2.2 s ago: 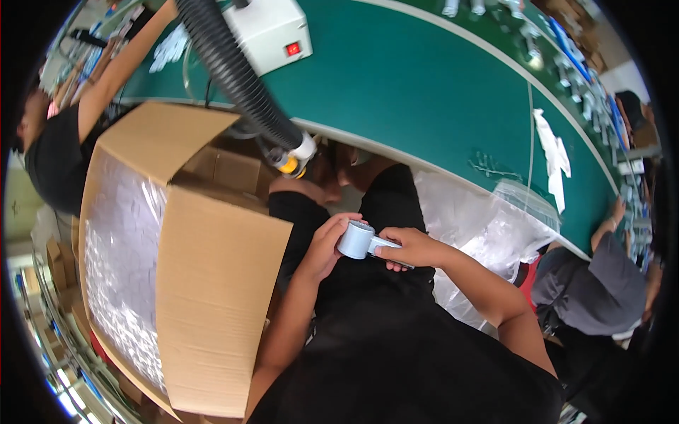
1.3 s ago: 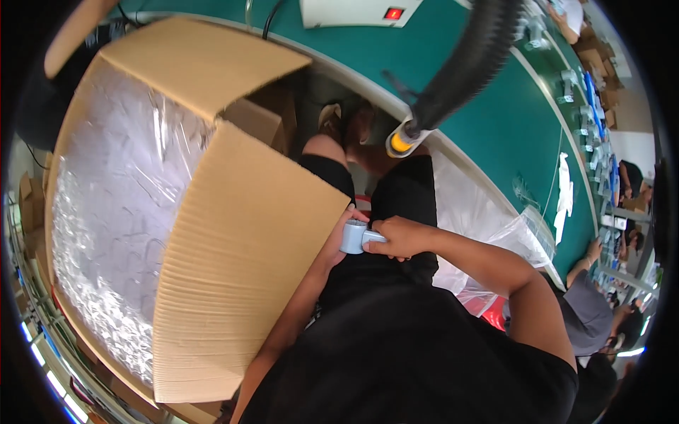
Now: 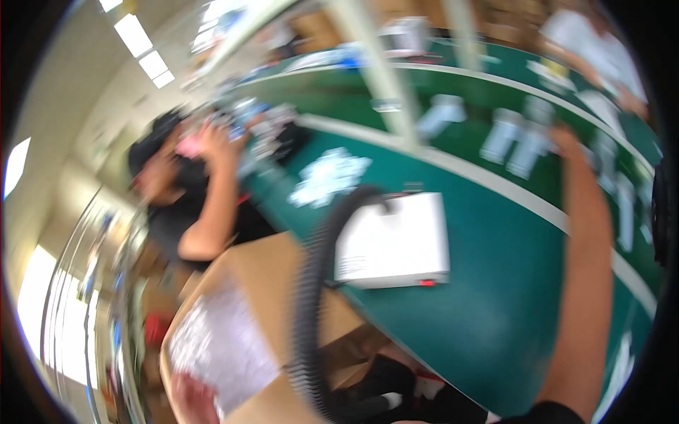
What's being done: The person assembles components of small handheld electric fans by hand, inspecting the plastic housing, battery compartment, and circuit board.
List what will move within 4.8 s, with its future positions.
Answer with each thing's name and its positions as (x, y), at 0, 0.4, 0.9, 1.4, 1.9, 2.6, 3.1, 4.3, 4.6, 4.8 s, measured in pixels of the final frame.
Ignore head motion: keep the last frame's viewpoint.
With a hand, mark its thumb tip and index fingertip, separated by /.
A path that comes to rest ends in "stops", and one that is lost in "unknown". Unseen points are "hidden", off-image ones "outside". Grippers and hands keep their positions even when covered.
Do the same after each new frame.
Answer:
light blue handheld fan: (538, 112) (519, 234) (426, 393) (445, 396) outside outside outside outside stops
clear plastic handle sleeve: hidden hidden (173, 348) outside (415, 407) outside outside hidden hidden hidden
left hand: (177, 382)/(186, 368) (221, 356)/(217, 351) (177, 355)/(178, 351) outside (422, 398)/(427, 381) outside/(415, 404) outside (409, 409)/outside (405, 410)/(420, 423) (398, 406)/(418, 412)
right hand: (541, 122)/(543, 122) (603, 112)/(594, 110) (412, 405)/(416, 403) (432, 419)/(436, 411) outside outside outside outside outside outside

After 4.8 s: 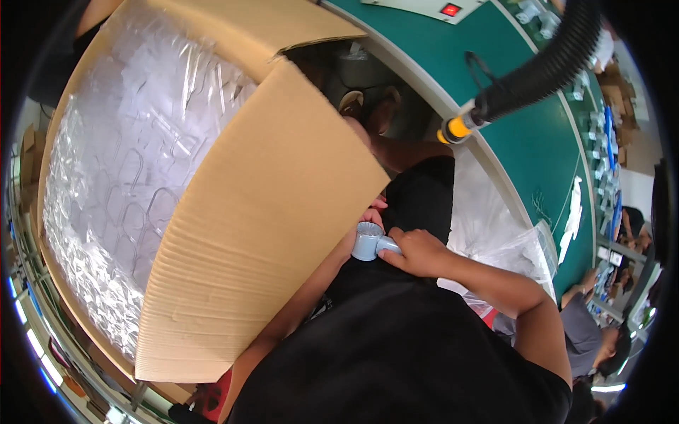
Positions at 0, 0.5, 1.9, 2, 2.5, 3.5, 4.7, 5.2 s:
light blue handheld fan: (376, 244) (558, 145) (597, 106) stops
light blue handheld fan: (623, 85) (623, 85) (623, 85) hidden hidden (454, 202) (518, 207) (541, 213)
clear plastic handle sleeve: hidden hidden hidden hidden hidden hidden (438, 225) (452, 255)
left hand: (362, 197)/(383, 207) (337, 206)/(355, 205) (32, 205)/(39, 204) (32, 279)/(39, 259) (63, 187)/(61, 175) (250, 377)/(248, 334) (451, 236)/(452, 203) (462, 224)/(471, 234)
right hand: (381, 255)/(395, 244) (558, 177)/(553, 155) (546, 28)/(554, 28) (534, 21)/(540, 21) (614, 88)/(605, 77) (445, 214)/(438, 205) (514, 220)/(511, 184) (534, 233)/(529, 193)

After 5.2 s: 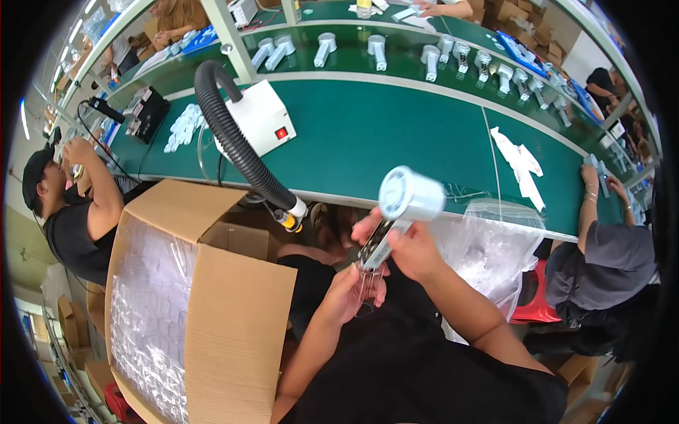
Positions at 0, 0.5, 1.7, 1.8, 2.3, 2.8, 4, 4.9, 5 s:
light blue handheld fan: (397, 212) (362, 275) (344, 308) (341, 311) (329, 305) (365, 296) (384, 54) stops
light blue handheld fan: (446, 48) (446, 48) (446, 48) (446, 48) (446, 48) (446, 48) (434, 41) (321, 235) (306, 228)
left hand: (350, 266)/(382, 265) (305, 287)/(337, 247) (337, 285)/(352, 295) (337, 285)/(352, 297) (321, 284)/(339, 294) (325, 284)/(353, 278) (325, 285)/(335, 278) (180, 260)/(170, 254) (193, 249)/(179, 246)
right hand: (390, 234)/(373, 210) (363, 311)/(337, 266) (358, 317)/(371, 306) (359, 321)/(375, 312) (348, 318)/(360, 302) (386, 309)/(394, 299) (430, 42)/(434, 52) (319, 237)/(320, 241) (305, 240)/(305, 239)

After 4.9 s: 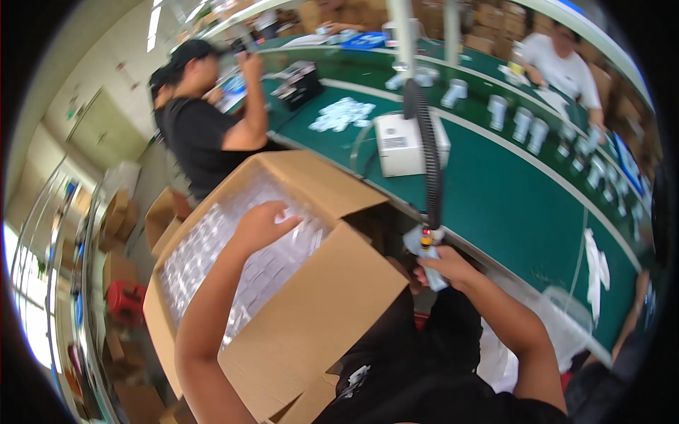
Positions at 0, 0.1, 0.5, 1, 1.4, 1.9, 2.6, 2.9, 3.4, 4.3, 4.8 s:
light blue handheld fan: (425, 258) (418, 247) (435, 263) (495, 295) (492, 317) (490, 252) (462, 292) (456, 316) (427, 341) (421, 337) (417, 340)
clear plastic handle sleeve: hidden hidden hidden (430, 290) (427, 255) (444, 298) hidden hidden hidden hidden hidden
left hand: (297, 222)/(286, 213) (307, 219)/(292, 210) (232, 191)/(232, 182) (438, 276)/(434, 264) (436, 253)/(431, 238) (453, 305)/(456, 285) (462, 313)/(461, 285) (426, 291)/(447, 288) (426, 311)/(440, 323) (422, 310)/(435, 318) (420, 312)/(436, 320)
right hand: (420, 260)/(419, 263) (409, 257)/(408, 256) (420, 275)/(420, 275) (484, 305)/(481, 297) (482, 326)/(479, 318) (484, 262)/(466, 242) (456, 325)/(462, 280) (464, 337)/(461, 335) (437, 349)/(445, 348) (429, 344)/(440, 341) (419, 345)/(440, 347)

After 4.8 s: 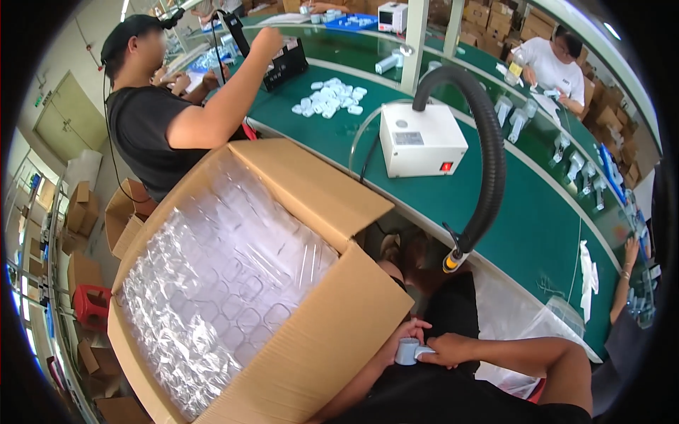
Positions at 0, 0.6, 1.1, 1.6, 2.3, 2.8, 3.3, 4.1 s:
light blue handheld fan: (414, 352) (413, 350) (425, 351) (425, 356) (423, 357) (409, 351) (422, 343) (438, 343)
clear plastic handle sleeve: hidden hidden hidden (449, 359) hidden hidden (454, 355) (478, 340)
left hand: (413, 321)/(429, 328) (402, 319)/(420, 326) (420, 312)/(440, 323) (418, 322)/(433, 329) (414, 322)/(430, 329) (403, 321)/(418, 328) (428, 336)/(434, 318) (436, 315)/(448, 314)
right hand: (418, 358)/(437, 356) (415, 358)/(430, 348) (438, 348)/(451, 353) (435, 349)/(436, 364) (424, 357)/(438, 354) (416, 354)/(429, 347) (451, 335)/(437, 354) (481, 350)/(485, 326)

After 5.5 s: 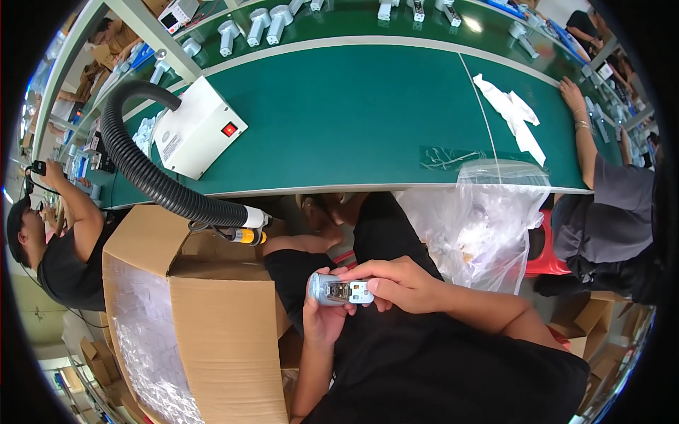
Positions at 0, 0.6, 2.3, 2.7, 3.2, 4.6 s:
light blue handheld fan: (338, 290) (352, 287) (320, 2) stops
light blue handheld fan: hidden outside (297, 3) outside (390, 76) (331, 240)
light blue handheld fan: hidden outside outside outside (410, 56) (422, 84)
clear plastic handle sleeve: (349, 291) (363, 279) hidden hidden hidden hidden
left hand: (310, 297)/(327, 269) (317, 292)/(328, 276) (285, 285)/(296, 272) (293, 283)/(303, 269) (316, 347)/(325, 323) outside/(227, 374)
right hand: (371, 283)/(344, 277) (373, 292)/(353, 256) (282, 10)/(294, 9) outside (433, 99)/(415, 86) (362, 247)/(358, 232)

